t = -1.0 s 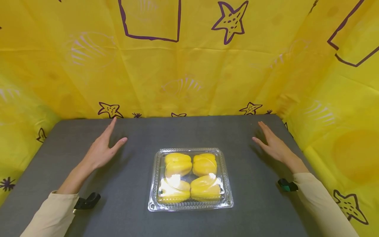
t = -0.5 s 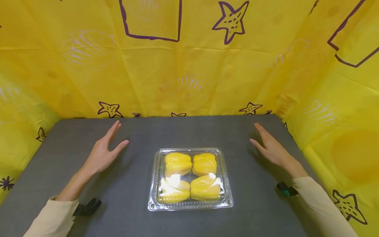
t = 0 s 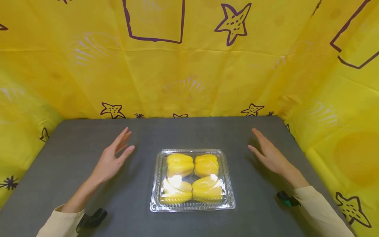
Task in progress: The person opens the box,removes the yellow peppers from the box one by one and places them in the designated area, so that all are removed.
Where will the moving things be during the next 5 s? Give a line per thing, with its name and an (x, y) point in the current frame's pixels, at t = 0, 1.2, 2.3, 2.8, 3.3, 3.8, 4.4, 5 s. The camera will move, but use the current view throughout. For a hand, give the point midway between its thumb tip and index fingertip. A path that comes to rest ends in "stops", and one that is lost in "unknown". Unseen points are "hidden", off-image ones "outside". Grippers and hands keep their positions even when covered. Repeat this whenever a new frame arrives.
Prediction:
left hand: (126, 138) (145, 160) (156, 188) (158, 193) (161, 190) (163, 186) (163, 184) (160, 183)
right hand: (249, 138) (231, 166) (224, 188) (223, 191) (220, 189) (219, 187) (220, 183) (221, 182)

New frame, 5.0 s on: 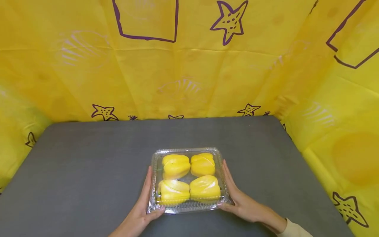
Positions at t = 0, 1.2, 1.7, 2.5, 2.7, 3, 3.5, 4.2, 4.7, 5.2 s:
clear plastic clamshell box: (189, 180) (188, 176) (188, 177) (188, 177) (188, 176) (188, 176) (188, 175) stops
left hand: (156, 189) (148, 179) (147, 174) (147, 171) (147, 171) (148, 171) (148, 172) (150, 173) stops
right hand: (219, 186) (217, 187) (218, 187) (217, 187) (217, 187) (217, 184) (218, 182) (224, 164) (223, 157) (225, 148)

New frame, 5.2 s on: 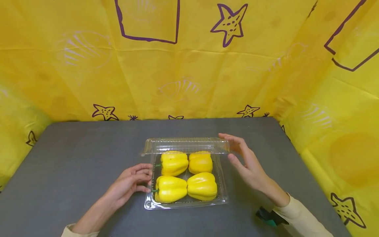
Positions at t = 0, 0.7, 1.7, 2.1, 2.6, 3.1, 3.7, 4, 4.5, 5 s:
clear plastic clamshell box: (187, 172) (186, 168) (186, 161) (186, 158) (187, 155) (186, 155) (186, 155) (186, 156) stops
right hand: (224, 147) (225, 132) (220, 122) (219, 119) (215, 115) (212, 113) (211, 115) (210, 117) (209, 119) (209, 121)

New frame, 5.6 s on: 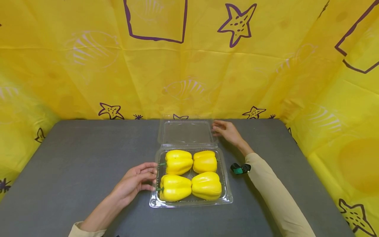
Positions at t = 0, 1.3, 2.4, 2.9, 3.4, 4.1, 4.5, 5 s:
right hand: (212, 125) (222, 138) (217, 168) (214, 181) (214, 186) stops

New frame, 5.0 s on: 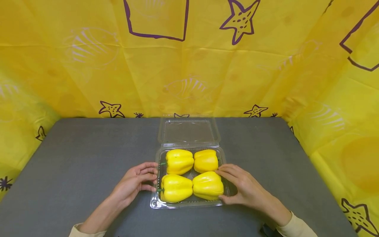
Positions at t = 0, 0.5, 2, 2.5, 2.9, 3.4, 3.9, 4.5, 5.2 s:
yellow bell pepper: (208, 186) (209, 186) (206, 187) (206, 187) (207, 189) (207, 188) (207, 190) (214, 187) (225, 175)
right hand: (215, 186) (216, 186) (212, 188) (210, 187) (210, 186) (211, 185) (212, 192) (216, 188) (226, 176)

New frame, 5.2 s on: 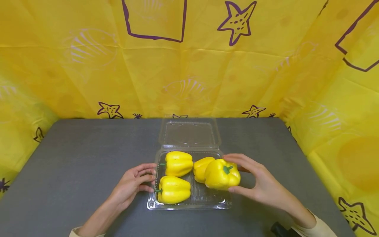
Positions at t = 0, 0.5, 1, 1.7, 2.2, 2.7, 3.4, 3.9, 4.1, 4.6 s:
yellow bell pepper: (223, 174) (233, 162) (241, 152) (240, 148) (236, 147) stops
right hand: (224, 176) (235, 164) (241, 153) (239, 147) (235, 145) (234, 143) (234, 142) (234, 142) (233, 141) (227, 143)

